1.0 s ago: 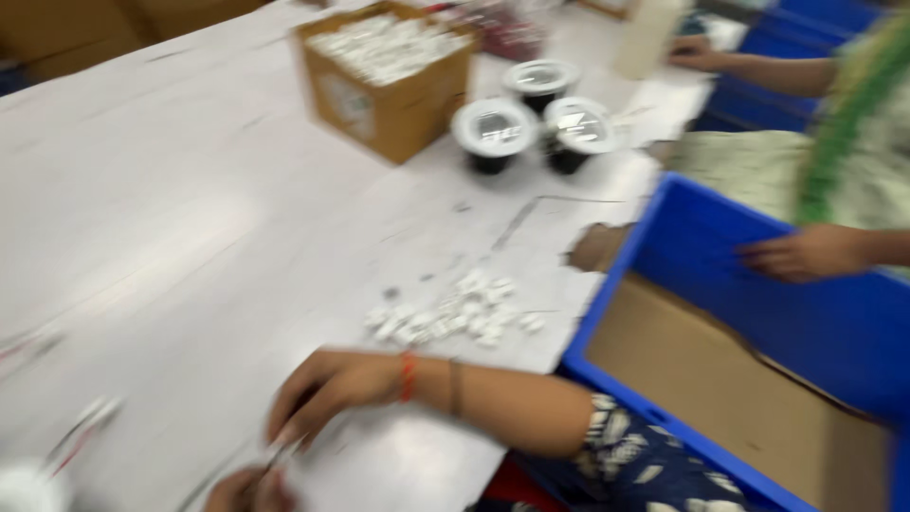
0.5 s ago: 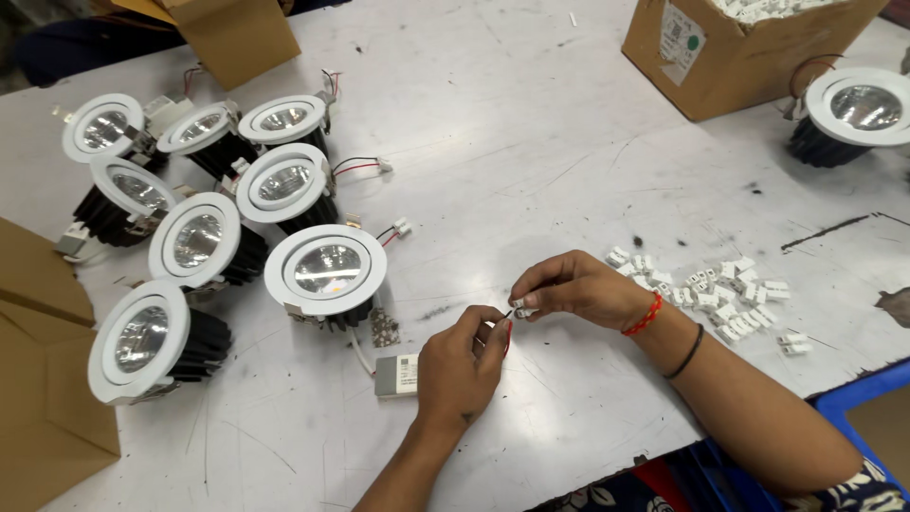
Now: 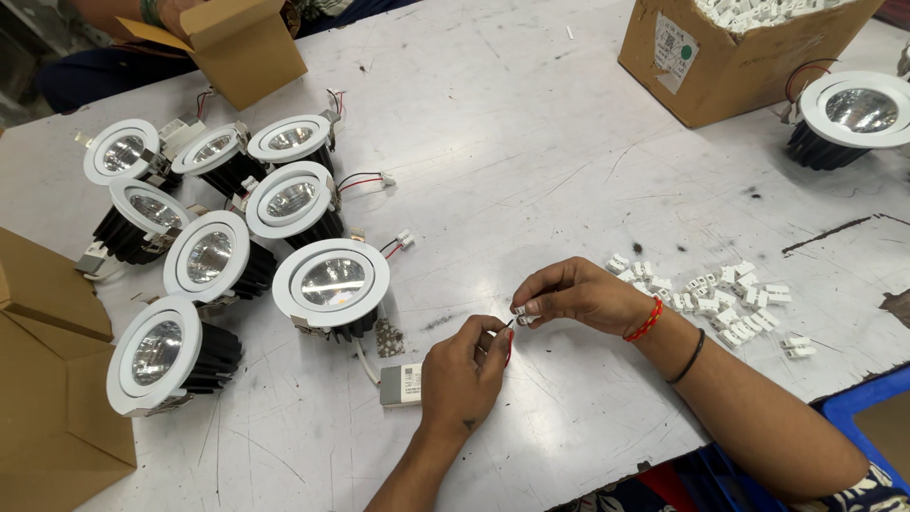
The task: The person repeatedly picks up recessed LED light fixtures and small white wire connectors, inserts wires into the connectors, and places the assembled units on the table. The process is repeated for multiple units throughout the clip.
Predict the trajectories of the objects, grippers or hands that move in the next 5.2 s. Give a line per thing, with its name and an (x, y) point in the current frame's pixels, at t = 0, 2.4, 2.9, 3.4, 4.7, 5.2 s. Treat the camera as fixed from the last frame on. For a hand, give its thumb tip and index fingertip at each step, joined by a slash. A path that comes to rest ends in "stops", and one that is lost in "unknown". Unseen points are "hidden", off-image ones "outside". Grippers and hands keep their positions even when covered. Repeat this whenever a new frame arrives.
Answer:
grey LED driver with wires: (404, 384) hidden hidden hidden (422, 365) (406, 357)
small white wire connector: (525, 316) hidden hidden (529, 319) (520, 297) (525, 307)

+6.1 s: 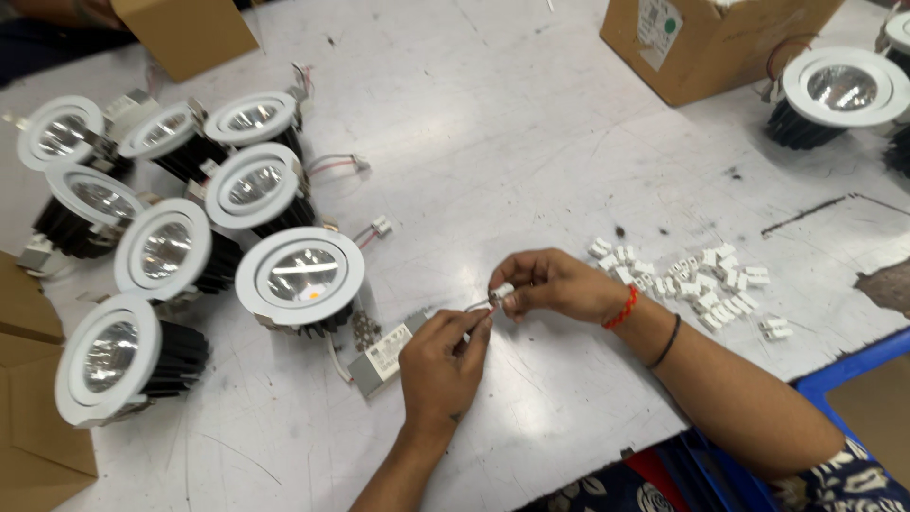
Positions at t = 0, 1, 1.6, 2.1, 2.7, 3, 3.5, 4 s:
white downlight with black heat sink: (300, 279) (300, 279) (269, 256) (233, 243) stops
white downlight with black heat sink: (836, 94) (836, 94) (836, 94) (836, 94) (836, 94) (834, 92) (607, 143) (371, 293)
grey LED driver with wires: (387, 354) (355, 368) (251, 310) hidden hidden hidden (155, 271) (155, 271)
grey LED driver with wires: hidden hidden hidden hidden hidden hidden (711, 148) (454, 216)
small white wire connector: (502, 294) (476, 309) (314, 303) (297, 309) (277, 316) stops
left hand: (487, 322)/(484, 308) (455, 337)/(448, 328) (298, 311)/(285, 314) (325, 327)/(286, 310) (510, 358)/(504, 346) (505, 363)/(499, 353) (505, 359)/(500, 346) (420, 334)/(321, 294)
right hand: (510, 302)/(493, 292) (504, 284)/(492, 279) (504, 279)/(494, 288) (503, 274)/(490, 281) (689, 130)/(707, 110) (792, 120)/(818, 94) (587, 175)/(593, 145) (396, 339)/(387, 297)

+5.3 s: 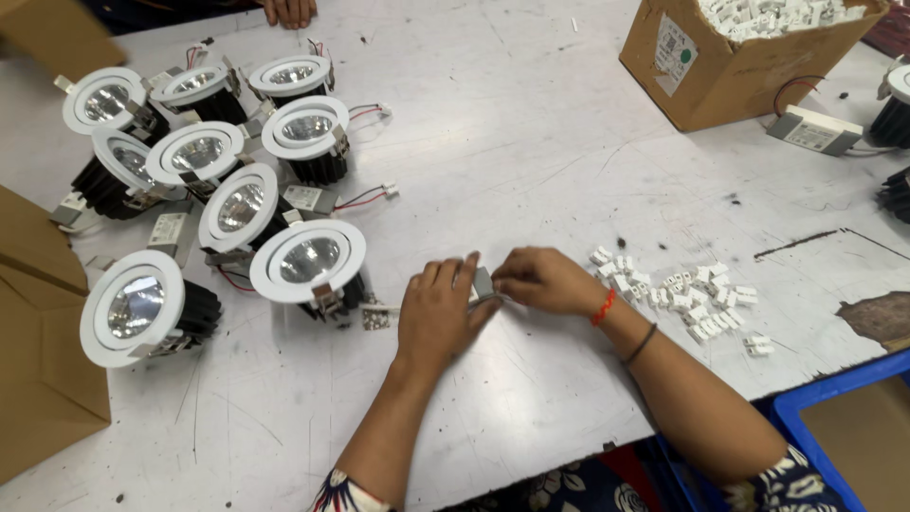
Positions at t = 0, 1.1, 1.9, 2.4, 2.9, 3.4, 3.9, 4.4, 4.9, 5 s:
grey LED driver with wires: (472, 286) (391, 334) (385, 340) (386, 342) (384, 341) (382, 341) (377, 342) (377, 342) (385, 341) (387, 341)
small white wire connector: hidden hidden (528, 275) (512, 294) (505, 288) (500, 283) (502, 286) (501, 290) (492, 283) (497, 282)
left hand: (499, 300)/(481, 255) (496, 302)/(494, 299) (495, 304)/(491, 307) (493, 302)/(490, 311) (489, 298)/(485, 302) (484, 292)/(479, 294) (485, 299)/(480, 302) (485, 299)/(481, 301) (486, 289)/(476, 285) (493, 295)/(487, 292)
right hand: (499, 287)/(497, 282) (514, 288)/(507, 289) (531, 282)/(531, 272) (518, 284)/(507, 282) (506, 285)/(525, 272) (502, 280)/(521, 274) (505, 284)/(519, 276) (501, 290)/(523, 276) (498, 275)/(510, 270) (500, 270)/(506, 267)

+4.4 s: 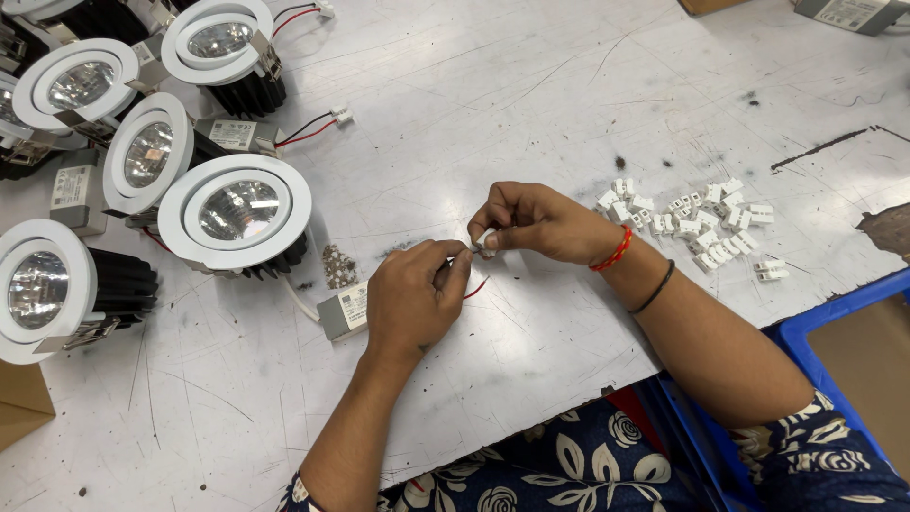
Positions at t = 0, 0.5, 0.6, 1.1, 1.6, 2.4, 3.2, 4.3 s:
grey LED driver with wires: (346, 310) (353, 311) (356, 310) (362, 285) (363, 283) (350, 293) (345, 299) (272, 277)
small white wire connector: (486, 242) (474, 233) (480, 231) (488, 227) (490, 228) (477, 232) (489, 213) hidden
left hand: (468, 254)/(463, 256) (468, 244)/(456, 240) (476, 251)/(469, 247) (480, 260)/(475, 255) (479, 258)/(473, 255) (471, 257)/(465, 255) (463, 256)/(445, 254) (411, 315)/(403, 307)
right hand: (486, 241)/(511, 224) (482, 223)/(496, 217) (484, 217)/(491, 212) (498, 236)/(480, 222) (500, 234)/(483, 223) (487, 239)/(471, 227) (498, 194)/(489, 188) (439, 279)/(434, 273)

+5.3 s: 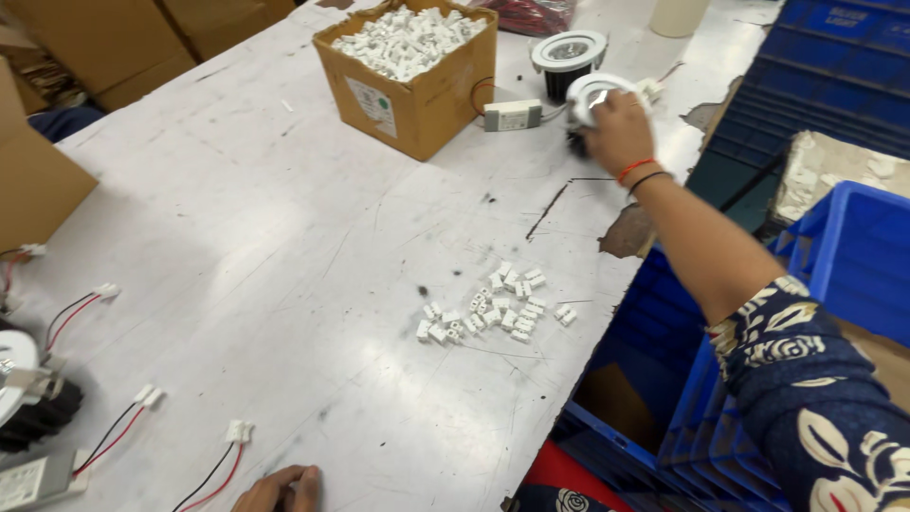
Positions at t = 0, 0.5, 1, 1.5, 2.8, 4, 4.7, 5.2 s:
white downlight with black heat sink: (600, 108) (378, 221) (242, 461) (174, 480) outside stops
grey LED driver with wires: (647, 92) (457, 183) (297, 341) (269, 359) (235, 492) outside outside outside
left hand: (313, 467)/(298, 475) (298, 443)/(277, 445) (255, 409)/(205, 409) (223, 419)/(123, 430) (382, 482)/(330, 440) (211, 471)/(243, 503) (317, 500)/(310, 477) (320, 491)/(321, 480)
right hand: (587, 131)/(594, 114) (375, 250)/(370, 238) outside/(236, 490) (315, 388)/(270, 350) (387, 428)/(379, 430) outside (341, 445)/(364, 464) (346, 468)/(327, 457)

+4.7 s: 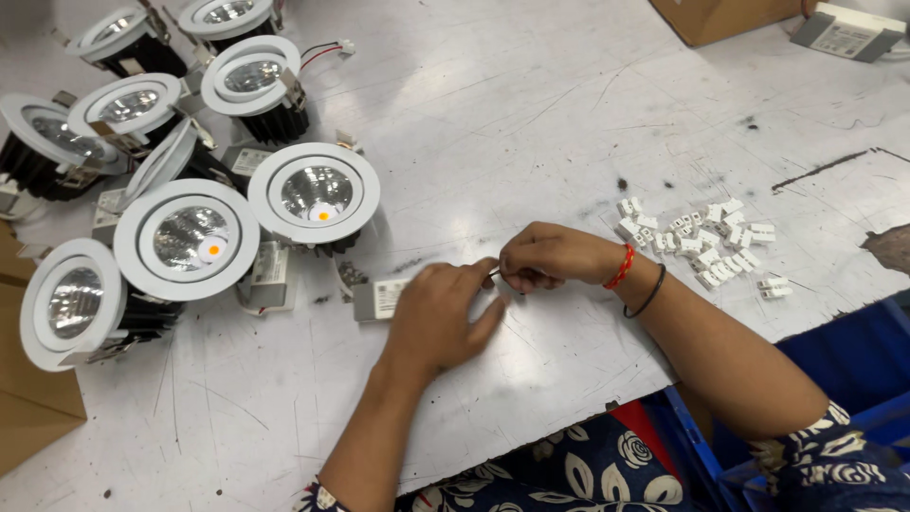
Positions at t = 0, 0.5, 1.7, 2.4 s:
small white wire connector: hidden (543, 248) (505, 247) (507, 261)
left hand: (486, 288)/(486, 268) (487, 284)/(485, 279) (471, 276)/(479, 280) (481, 272)/(480, 277)
right hand: (508, 263)/(517, 290) (512, 280)/(496, 264) (514, 247)/(501, 235) (514, 248)/(498, 248)

